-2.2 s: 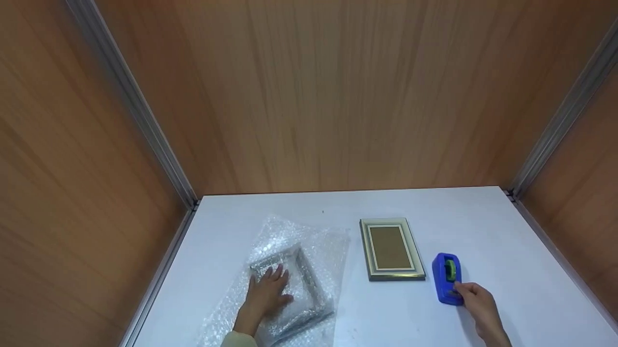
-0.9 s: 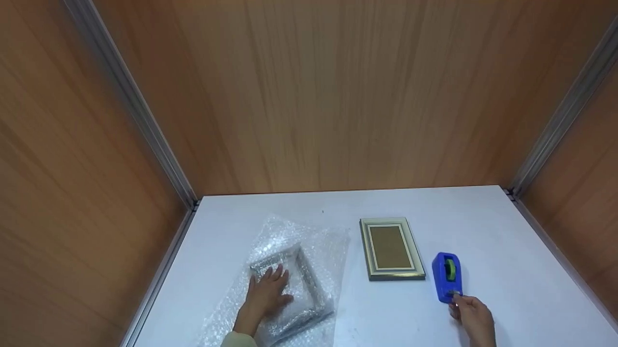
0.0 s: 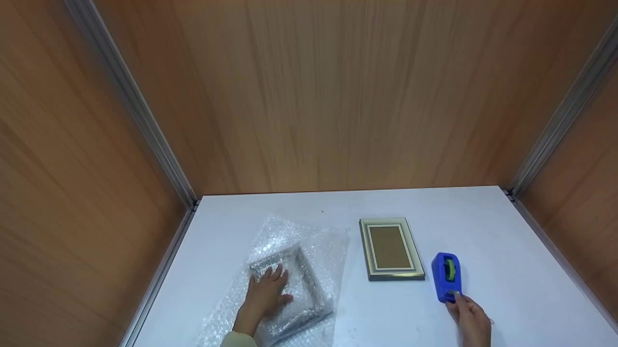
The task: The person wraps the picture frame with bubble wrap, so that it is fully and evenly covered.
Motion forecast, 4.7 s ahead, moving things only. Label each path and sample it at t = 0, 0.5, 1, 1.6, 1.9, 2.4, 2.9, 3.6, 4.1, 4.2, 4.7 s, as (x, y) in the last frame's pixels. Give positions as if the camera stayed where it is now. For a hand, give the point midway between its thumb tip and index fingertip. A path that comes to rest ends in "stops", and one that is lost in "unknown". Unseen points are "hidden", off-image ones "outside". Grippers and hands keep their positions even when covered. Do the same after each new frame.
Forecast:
strip of clear tape: (454, 294) (454, 295) (456, 298) (442, 300) (414, 288) (370, 278) (334, 275) (298, 277) (286, 273) stops
right hand: (448, 300) (446, 301) (449, 304) (436, 300) (409, 288) (365, 281) (330, 281) (293, 286) (283, 283) stops

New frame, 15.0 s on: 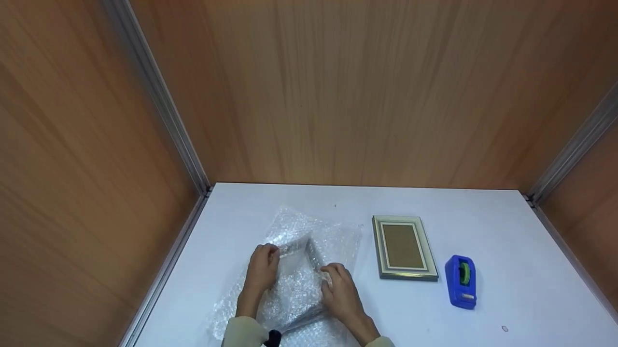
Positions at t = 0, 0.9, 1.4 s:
left hand: (274, 252) (259, 275) (262, 274)

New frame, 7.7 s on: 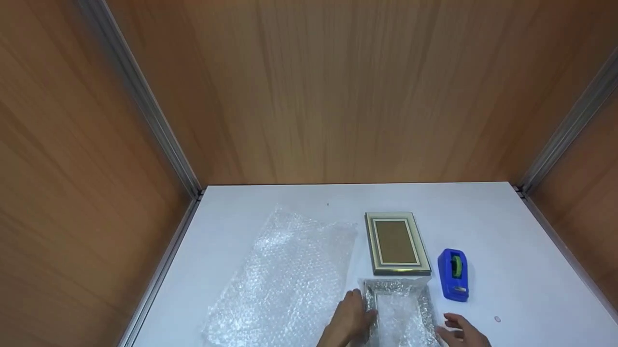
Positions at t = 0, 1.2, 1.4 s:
left hand: (365, 308) (374, 258) (378, 258)
right hand: (432, 322) (419, 258) (420, 259)

